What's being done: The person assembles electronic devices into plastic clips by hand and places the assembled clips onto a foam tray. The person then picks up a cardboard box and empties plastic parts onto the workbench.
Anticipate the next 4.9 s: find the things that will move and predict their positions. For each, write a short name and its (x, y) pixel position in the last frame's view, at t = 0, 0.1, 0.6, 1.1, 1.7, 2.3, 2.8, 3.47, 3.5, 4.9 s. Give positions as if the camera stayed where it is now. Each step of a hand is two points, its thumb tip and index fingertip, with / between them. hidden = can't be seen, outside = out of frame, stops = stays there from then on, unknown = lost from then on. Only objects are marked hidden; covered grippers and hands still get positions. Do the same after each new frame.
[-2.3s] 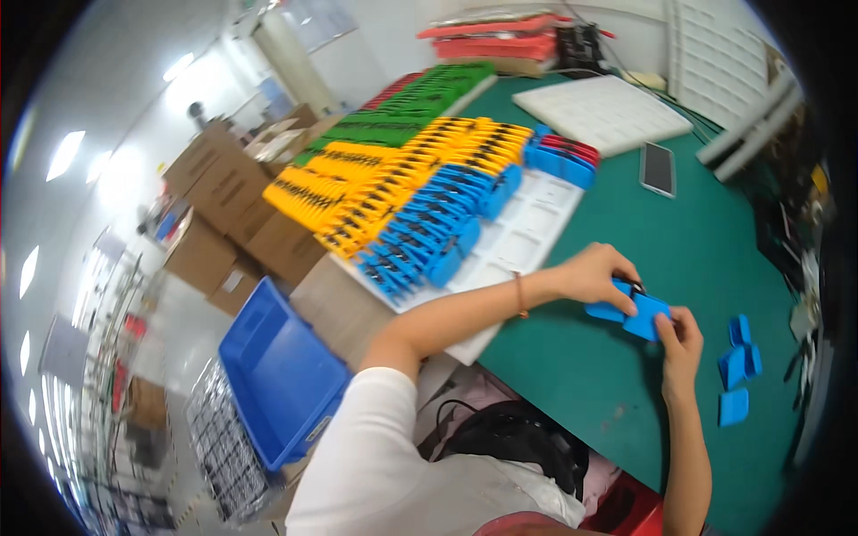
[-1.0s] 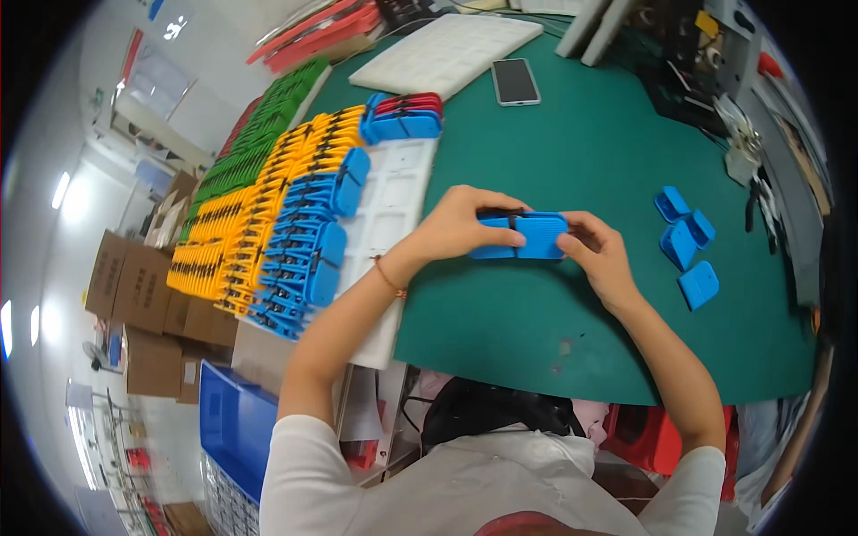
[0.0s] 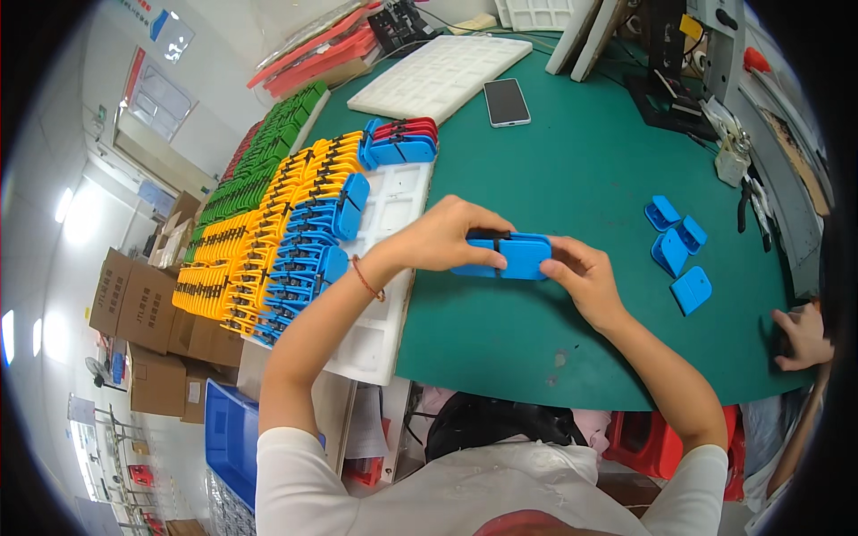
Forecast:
black watch case clamped in two blue clips: (501, 256) (476, 220) (398, 157) (405, 149) (398, 163) stops
round black watch case: hidden (776, 330) (776, 330) (738, 285) (689, 241) (464, 339) (471, 306) (502, 257) (502, 257) (508, 262)
left hand: (499, 265)/(506, 233) (470, 230)/(479, 204) (393, 171)/(399, 148) (408, 164)/(420, 137) (553, 313)/(562, 289) (472, 296)/(488, 308) (460, 279)/(481, 276) (483, 248)/(503, 233) (484, 249)/(504, 233) (498, 267)/(505, 253)
right hand: (545, 261)/(538, 238) (551, 254)/(542, 223) (555, 258)/(548, 223) (745, 251)/(760, 197) (677, 265)/(691, 194) (487, 362)/(471, 309) (492, 325)/(481, 286) (508, 283)/(505, 248) (508, 282)/(505, 248) (509, 274)/(518, 250)

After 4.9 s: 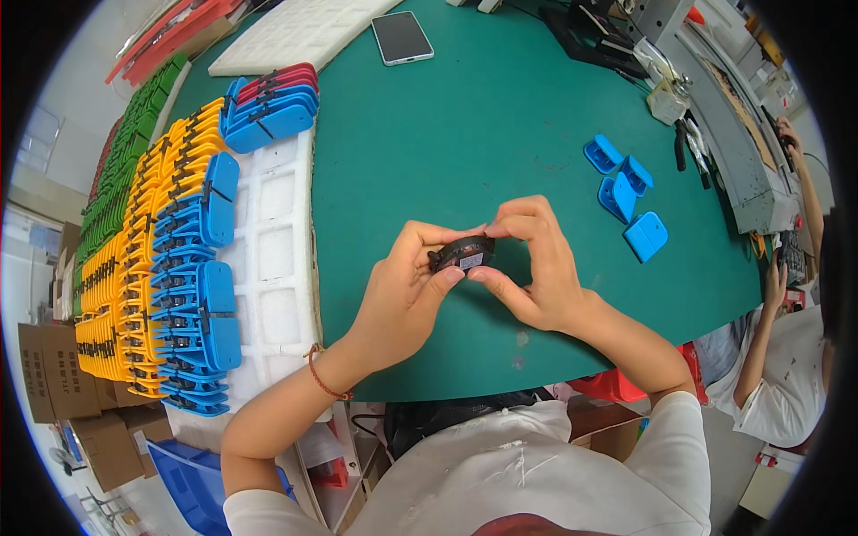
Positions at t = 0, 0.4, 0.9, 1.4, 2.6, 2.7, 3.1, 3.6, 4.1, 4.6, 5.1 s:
round black watch case: (464, 255) (475, 280) (485, 277) (458, 247) (453, 262) (451, 257) (429, 233) (472, 275) (490, 286) (487, 285) (383, 199)
blue plastic clip: (602, 153) (602, 153) (602, 153) (590, 144) (489, 274) (486, 269) (419, 275) (449, 301) (465, 311) (468, 309) (345, 207)
blue plastic clip: (635, 174) (635, 174) (635, 174) (635, 174) (635, 174) (635, 174) (630, 172) (560, 183) (517, 232) (503, 263) (434, 199)
left hand: (456, 268)/(461, 244) (458, 281)/(475, 264) (474, 284)/(478, 257) (446, 250)/(448, 228) (451, 263)/(450, 237) (452, 261)/(447, 233) (408, 227)/(428, 200) (486, 305)/(464, 232) (497, 316)/(476, 229) (498, 314)/(484, 232) (396, 227)/(409, 176)
right hand: (473, 276)/(487, 241) (480, 297)/(503, 279) (510, 289)/(517, 274) (585, 160)/(602, 153) (518, 322)/(521, 244) (519, 317)/(516, 240) (631, 157)/(641, 159) (598, 119)/(565, 171) (528, 176)/(544, 234) (503, 216)/(519, 249) (577, 190)/(531, 212)

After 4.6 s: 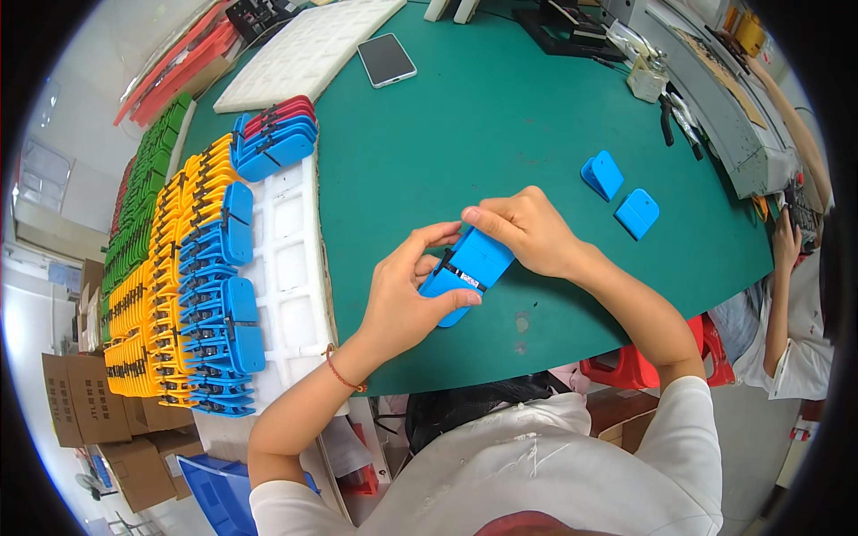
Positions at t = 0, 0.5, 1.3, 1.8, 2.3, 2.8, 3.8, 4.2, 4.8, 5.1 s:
round black watch case: (464, 273) (363, 210) (272, 166) hidden hidden hidden hidden hidden hidden hidden
blue plastic clip: (449, 296) (336, 215) (255, 174) stops
blue plastic clip: (483, 255) (406, 203) (298, 161) (291, 164) stops
left hand: (477, 298)/(457, 228) (378, 232)/(381, 190) (266, 170)/(285, 126) outside/(535, 497) unknown
right hand: (467, 212)/(493, 240) (531, 180)/(499, 206) (508, 233)/(504, 232) (506, 227)/(503, 213) (481, 266)/(477, 248) (627, 433)/(606, 429) (559, 460)/(546, 436) (554, 457)/(546, 433) (527, 418)/(550, 406) (498, 407)/(518, 399)

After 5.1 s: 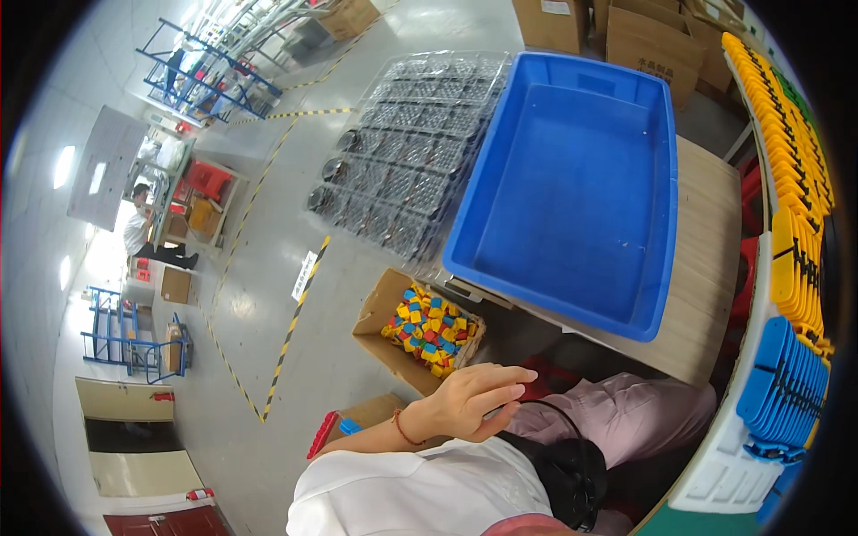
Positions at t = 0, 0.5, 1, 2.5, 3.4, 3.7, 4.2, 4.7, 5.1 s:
left hand: (511, 402)/(525, 385) (596, 436)/(617, 434) unknown

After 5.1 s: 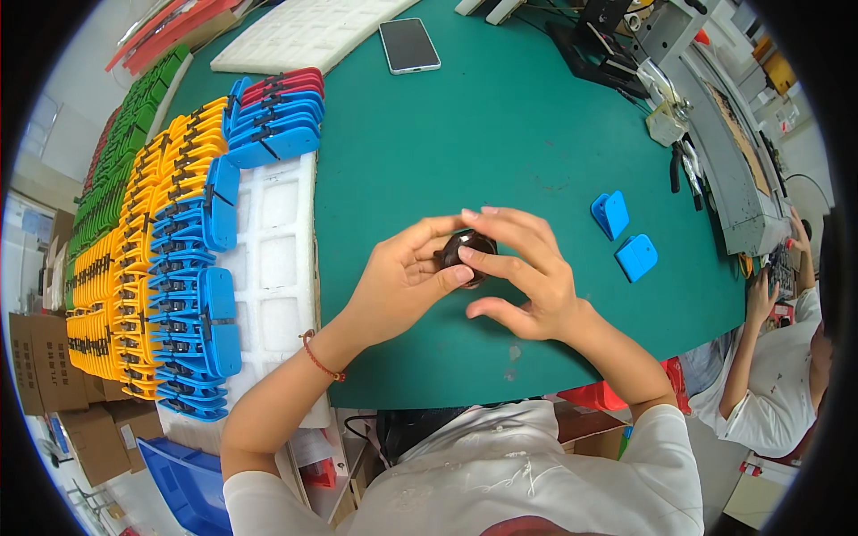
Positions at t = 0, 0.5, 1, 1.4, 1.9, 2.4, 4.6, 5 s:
round black watch case: (466, 257) (479, 272) (491, 280) (460, 248) (461, 260) (486, 273) hidden hidden
blue plastic clip: (610, 214) (610, 214) (610, 214) (610, 214) (579, 229) (534, 284) hidden hidden
left hand: (464, 266)/(472, 230) (468, 279)/(479, 260) (481, 282)/(485, 261) (456, 254)/(467, 216) (449, 274)/(450, 238) (480, 299)/(482, 266) (276, 211)/(287, 141) (649, 276)/(687, 245)
right hand: (471, 302)/(473, 256) (485, 286)/(503, 271) (497, 289)/(515, 281) (608, 211)/(590, 184) (583, 251)/(599, 200) (544, 306)/(575, 265) (719, 442)/(738, 435) (571, 535)/outside

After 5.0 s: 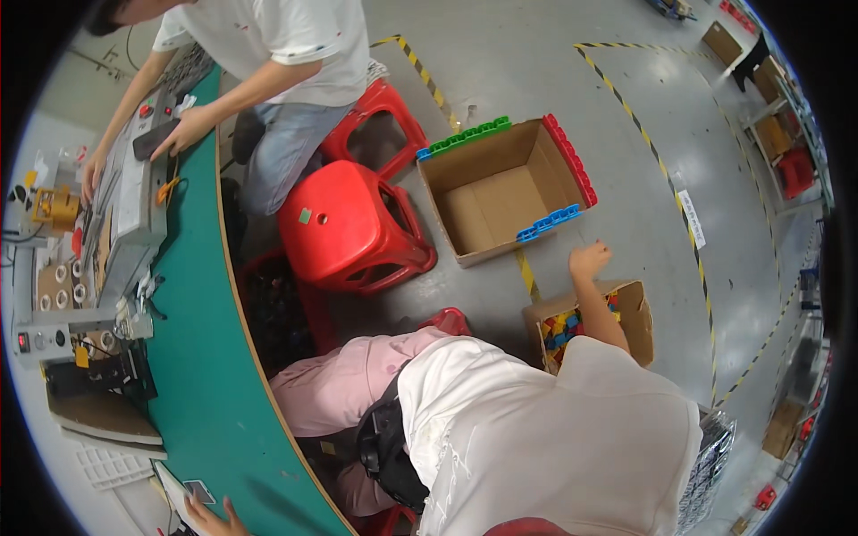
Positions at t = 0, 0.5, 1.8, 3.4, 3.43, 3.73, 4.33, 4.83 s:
torn cardboard box: (590, 328) (603, 330) (397, 521) (148, 436) (159, 447) (239, 532) outside outside
heap of yellow, blue and red plastic clips: (574, 328) (574, 328) hidden (278, 311) (282, 316) (326, 371) outside outside
left hand: (223, 504)/(195, 492) (291, 353)/(262, 305) (250, 395)/(245, 387) (197, 373)/(207, 371) (199, 379)/(210, 377) (250, 524)/(256, 508) outside outside
right hand: (583, 249)/(601, 242) (569, 302)/(563, 307) (527, 418)/(547, 444) (416, 287)/(408, 297) (413, 302)/(406, 308) unknown

